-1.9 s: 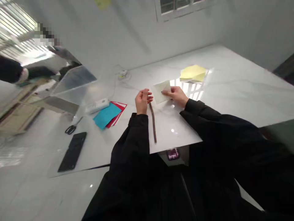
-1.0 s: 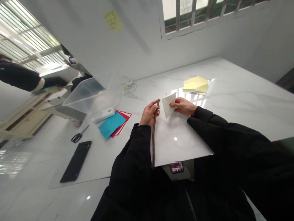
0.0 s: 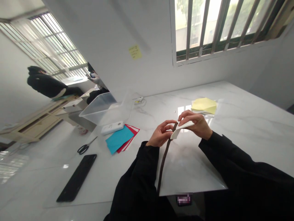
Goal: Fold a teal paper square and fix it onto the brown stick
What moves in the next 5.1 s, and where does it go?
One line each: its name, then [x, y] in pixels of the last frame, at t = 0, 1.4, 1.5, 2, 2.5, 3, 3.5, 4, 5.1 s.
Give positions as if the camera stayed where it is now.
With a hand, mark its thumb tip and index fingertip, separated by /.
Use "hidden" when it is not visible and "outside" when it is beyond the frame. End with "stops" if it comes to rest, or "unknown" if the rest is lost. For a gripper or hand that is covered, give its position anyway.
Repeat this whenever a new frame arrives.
brown stick: [164, 157] [169, 158] [171, 158] [178, 158] [178, 159] [180, 159] [176, 156] stops
folded white paper square: [180, 128] [178, 120] stops
left hand: [175, 134]/[176, 123] [178, 133]/[176, 120] [179, 134]/[177, 120] [181, 133]/[176, 118] [182, 131]/[176, 119] [183, 131]/[179, 124] [181, 129]/[176, 126] stops
right hand: [179, 128]/[179, 126] [179, 122]/[177, 117] [179, 121]/[177, 117] [179, 121]/[178, 120] [179, 120]/[178, 119] [178, 121]/[178, 119] [180, 119]/[179, 118] stops

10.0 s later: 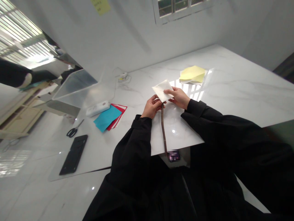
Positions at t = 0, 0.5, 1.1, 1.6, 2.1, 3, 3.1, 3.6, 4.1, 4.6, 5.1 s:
brown stick: [163, 128] [161, 122] [156, 123] [153, 122] stops
folded white paper square: [163, 91] [155, 87] stops
left hand: [165, 101]/[162, 97] [157, 96]/[153, 94] [156, 99]/[154, 95] stops
right hand: [163, 91]/[164, 90] [166, 84]/[166, 87] [164, 89]/[165, 91] [165, 89]/[164, 95] [167, 86]/[169, 100] [167, 86]/[167, 94] [167, 86]/[167, 94] [166, 86]/[165, 95] [166, 86]/[165, 94] [164, 89]/[164, 98] [162, 91]/[162, 100]

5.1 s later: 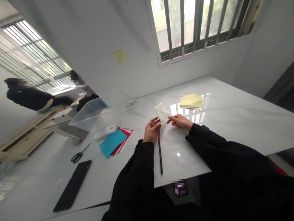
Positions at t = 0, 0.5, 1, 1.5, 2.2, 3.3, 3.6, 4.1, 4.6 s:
folded white paper square: [162, 112] [162, 112] [163, 112] [163, 112] [162, 112] [167, 114] [166, 113] stops
right hand: [167, 116]/[167, 124] [171, 110]/[170, 120] [171, 109]/[170, 116] [171, 111]/[171, 110] [169, 112]/[172, 123] [177, 114]/[173, 106] [177, 116]/[174, 120] [177, 116]/[173, 117] [175, 118]/[171, 118]

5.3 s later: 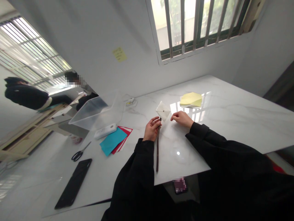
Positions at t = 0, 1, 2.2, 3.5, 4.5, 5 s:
right hand: [174, 118]/[171, 121] [175, 116]/[173, 119] [176, 115]/[172, 111] [172, 115]/[171, 115] [172, 117]/[173, 116] [172, 116]/[174, 116]

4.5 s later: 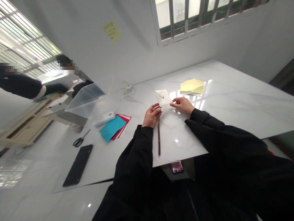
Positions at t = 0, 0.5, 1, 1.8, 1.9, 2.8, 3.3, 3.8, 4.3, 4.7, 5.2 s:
right hand: [171, 105]/[172, 104] [171, 104]/[173, 104] [173, 104]/[173, 97] [174, 105]/[172, 107] [174, 105]/[172, 108] [175, 105]/[171, 105] [176, 103]/[171, 100] [174, 105]/[170, 103] [175, 104]/[172, 101] [175, 105]/[172, 106] [174, 106]/[171, 106]

